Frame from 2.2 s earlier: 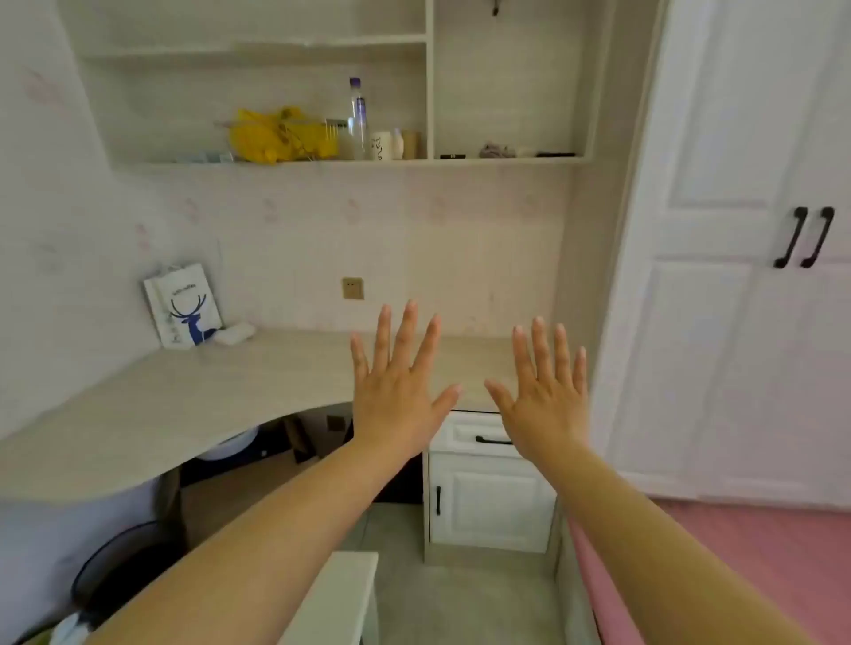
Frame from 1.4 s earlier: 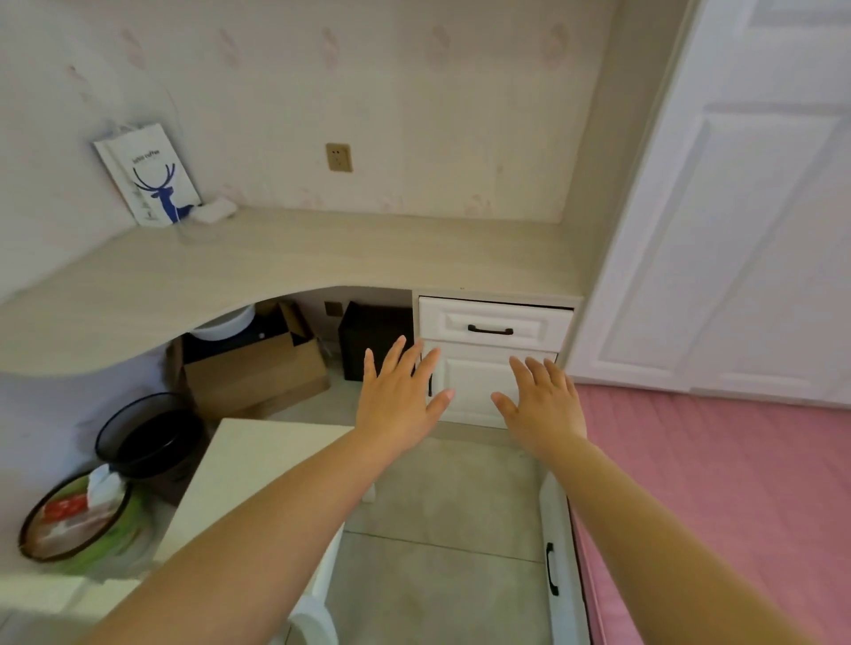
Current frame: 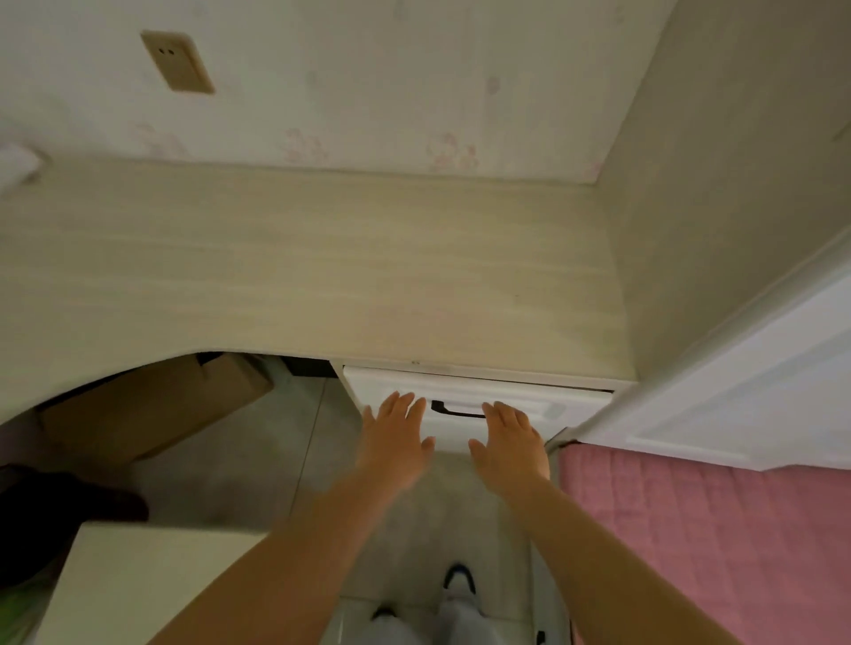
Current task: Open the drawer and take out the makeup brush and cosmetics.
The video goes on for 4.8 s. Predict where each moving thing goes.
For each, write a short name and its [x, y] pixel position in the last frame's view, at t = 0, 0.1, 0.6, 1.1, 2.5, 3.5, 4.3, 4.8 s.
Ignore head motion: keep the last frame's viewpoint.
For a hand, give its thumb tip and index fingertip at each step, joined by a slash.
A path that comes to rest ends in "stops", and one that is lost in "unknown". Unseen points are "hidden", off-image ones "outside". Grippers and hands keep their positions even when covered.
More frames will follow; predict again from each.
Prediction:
white-front wooden drawer: [465, 402] [465, 402] [465, 402] [471, 400] [473, 415] [474, 446] [476, 470] [474, 478]
left hand: [431, 431]/[419, 391] [439, 422]/[429, 384] [443, 414]/[433, 368] [438, 421]/[433, 371] [428, 417]/[425, 406] [422, 478]/[424, 471] [433, 525]/[433, 519] [427, 534]/[422, 539]
right hand: [471, 434]/[486, 396] [474, 428]/[487, 390] [481, 420]/[502, 376] [486, 436]/[499, 379] [489, 459]/[494, 414] [485, 491]/[487, 481] [488, 539]/[481, 535] [484, 551]/[480, 548]

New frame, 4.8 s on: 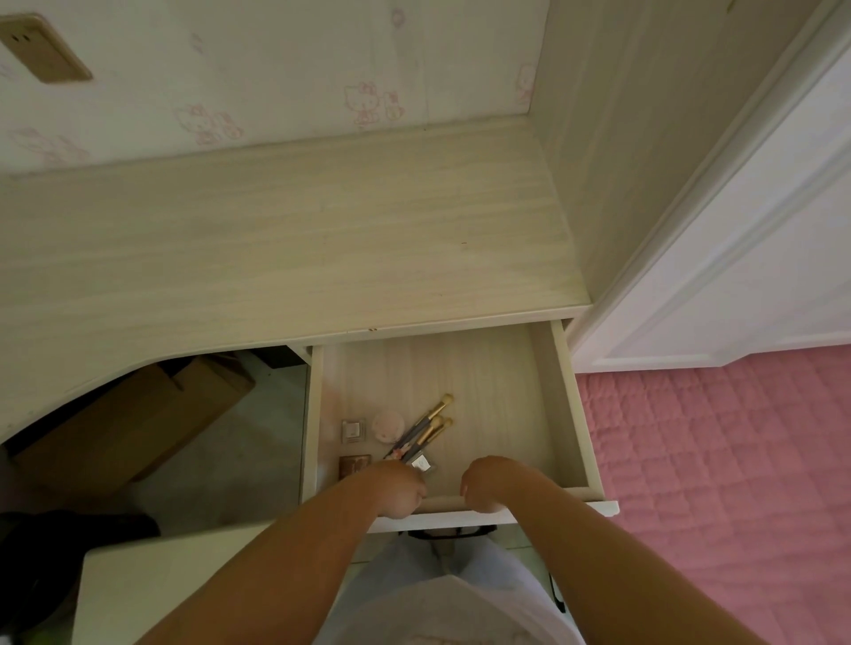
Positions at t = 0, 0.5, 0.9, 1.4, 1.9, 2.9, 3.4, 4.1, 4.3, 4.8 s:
bunch of gray and gold makeup brushes: [425, 420] [425, 420] [425, 420] [425, 420] [425, 420] [425, 420] [425, 420] [426, 445] [432, 442] [422, 430]
bunch of gray and gold makeup brushes: [427, 440] [427, 440] [427, 440] [427, 440] [427, 440] [427, 440] [427, 440] [423, 472] [427, 477] [453, 470]
left hand: [414, 489]/[412, 494] [415, 498]/[407, 507] [414, 505]/[408, 525] [421, 528]/[423, 521] [435, 561]/[429, 516] [366, 462]/[365, 434] [370, 468]/[363, 452] [401, 459]/[402, 464] [413, 457]/[410, 459] [417, 444]/[410, 453]
right hand: [472, 492]/[470, 490] [474, 508]/[473, 502] [479, 512]/[473, 511] [487, 533]/[468, 505] [487, 559]/[472, 517] [414, 481]/[435, 463] [429, 489]/[436, 483] [429, 452]/[439, 469] [439, 459]/[450, 458] [463, 440]/[463, 454]

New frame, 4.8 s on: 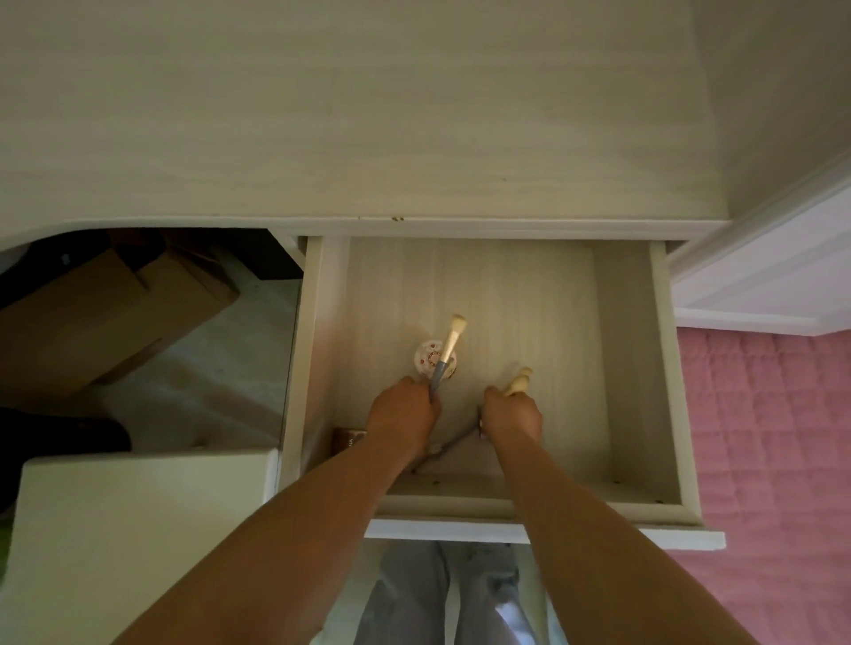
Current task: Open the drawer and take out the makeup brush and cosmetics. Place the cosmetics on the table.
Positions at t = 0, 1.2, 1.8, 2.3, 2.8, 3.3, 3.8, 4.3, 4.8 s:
bunch of gray and gold makeup brushes: [440, 370] [291, 88] stops
bunch of gray and gold makeup brushes: [476, 424] [338, 100] [340, 104] [350, 102] stops
small clear square eyeshadow case: hidden [351, 120] hidden hidden [368, 68] stops
peach cosmetic tube: [398, 445] [398, 445] [398, 445] [398, 445] [398, 445] [398, 445] [398, 445] [398, 445] [428, 459]
thin gray makeup brush: hidden hidden hidden hidden [461, 432] [461, 432] [458, 456] [455, 481] [475, 437]
left hand: [434, 386]/[423, 396] [280, 80]/[279, 123] [264, 47]/[270, 75] [207, 39]/[234, 48] [267, 151]/[267, 115] [373, 399]/[384, 373] [371, 444]/[371, 420] [358, 441]/[352, 442] [416, 448]/[404, 432]
right hand: [494, 389]/[491, 406] [331, 67]/[341, 94] [346, 58]/[362, 62] [352, 61]/[356, 63] [395, 156]/[387, 133] [476, 378]/[461, 363] [463, 439]/[454, 434] [487, 471]/[480, 482] [491, 455]/[479, 463]

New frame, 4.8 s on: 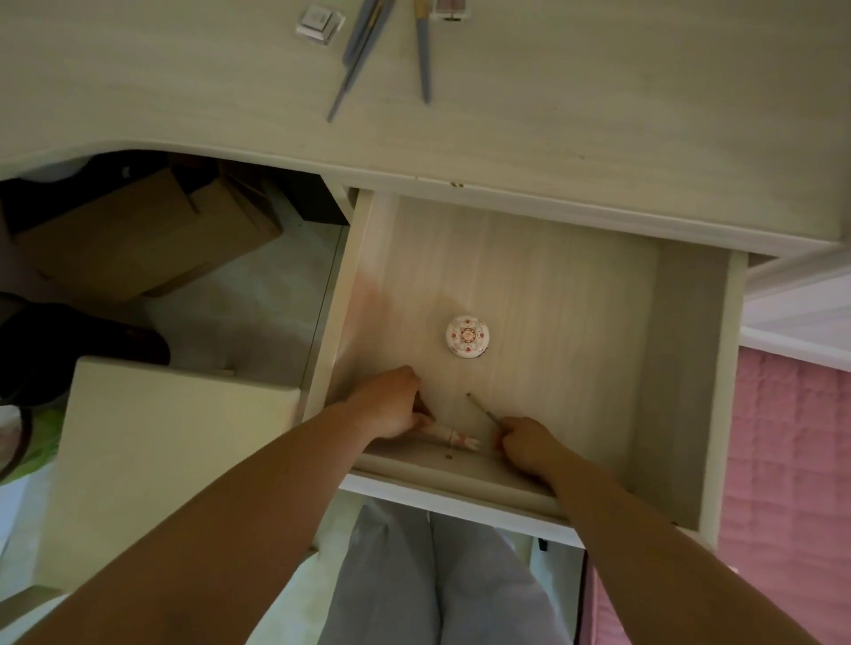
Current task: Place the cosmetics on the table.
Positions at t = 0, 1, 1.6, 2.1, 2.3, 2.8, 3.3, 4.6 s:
round white patterned compact: [467, 336] [484, 347] [393, 117] [309, 16] [300, 34] outside outside outside
brown makeup palette: hidden [424, 430] [250, 128] [224, 23] [236, 27] [254, 7] [282, 16] [289, 13]
peach cosmetic tube: [444, 434] [457, 417] [253, 80] outside outside outside outside outside
thin gray makeup brush: [493, 418] [485, 333] [395, 88] outside [300, 17] outside outside [362, 10]
left hand: [433, 418]/[424, 400] [434, 448]/[418, 439] [286, 121]/[288, 149] [246, 12]/[241, 25] [250, 7]/[229, 11] outside outside [370, 214]/[380, 180]
right hand: [505, 438]/[492, 443] [461, 353]/[491, 342] [347, 122]/[409, 123] [276, 27]/[344, 13] [271, 49]/[332, 26] outside outside [434, 224]/[435, 219]

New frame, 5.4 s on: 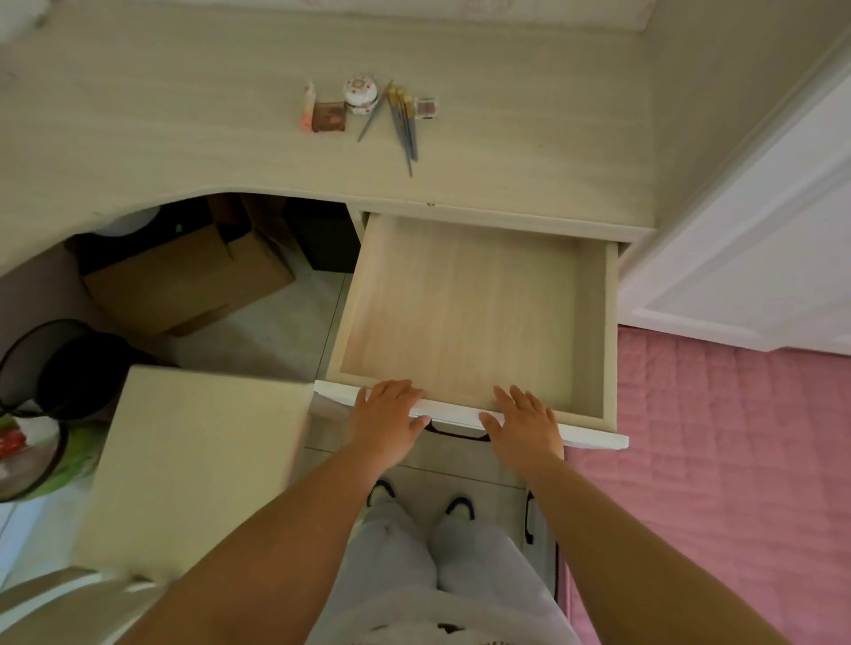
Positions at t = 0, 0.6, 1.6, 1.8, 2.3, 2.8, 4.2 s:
white-front wooden drawer: [476, 326] [476, 330] [489, 304] [488, 299] [485, 290] [486, 279] [515, 265]
left hand: [425, 410]/[422, 386] [417, 400]/[425, 389] [442, 290]/[447, 280] [445, 283]/[461, 243] [448, 263]/[460, 189] [448, 242]/[464, 195] [473, 238]/[491, 197]
right hand: [485, 410]/[497, 383] [496, 417]/[493, 392] [515, 302]/[510, 282] [510, 287]/[519, 234] [508, 263]/[528, 196] [512, 244]/[520, 189] [511, 256]/[517, 217]

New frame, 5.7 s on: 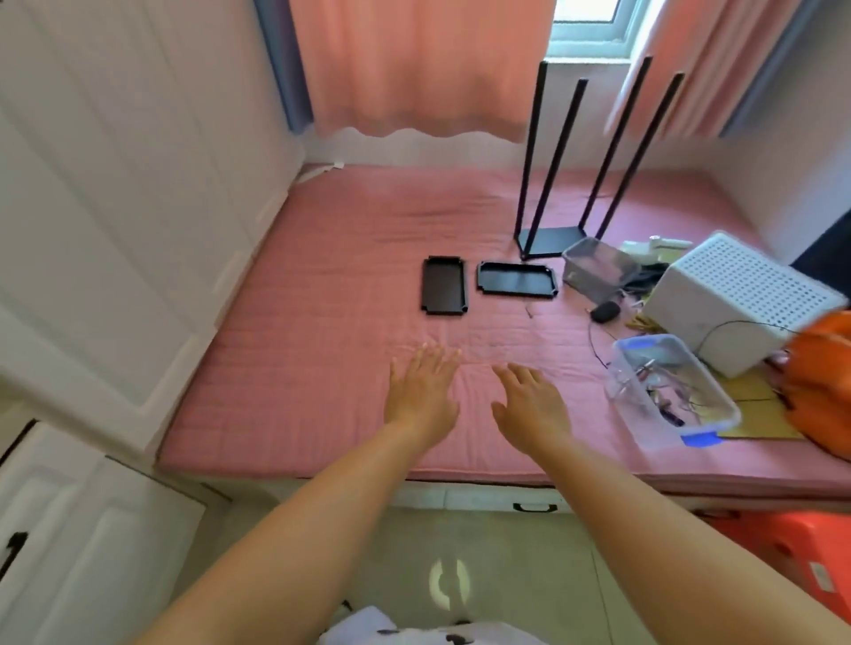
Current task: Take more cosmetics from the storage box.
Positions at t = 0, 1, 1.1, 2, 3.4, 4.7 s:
dark cosmetic stick: [672, 418] [672, 418] [672, 418] [672, 418] [679, 416] [669, 436]
left hand: [451, 394]/[454, 342] [673, 360]/[685, 335] [674, 362]/[684, 342] [656, 370]/[639, 361] [631, 396]/[629, 396] [645, 391]/[643, 397]
right hand: [488, 398]/[491, 360] [748, 386]/[745, 371] [749, 390]/[745, 380] [686, 399]/[679, 402] [648, 410]/[669, 412] [680, 425]/[678, 424]

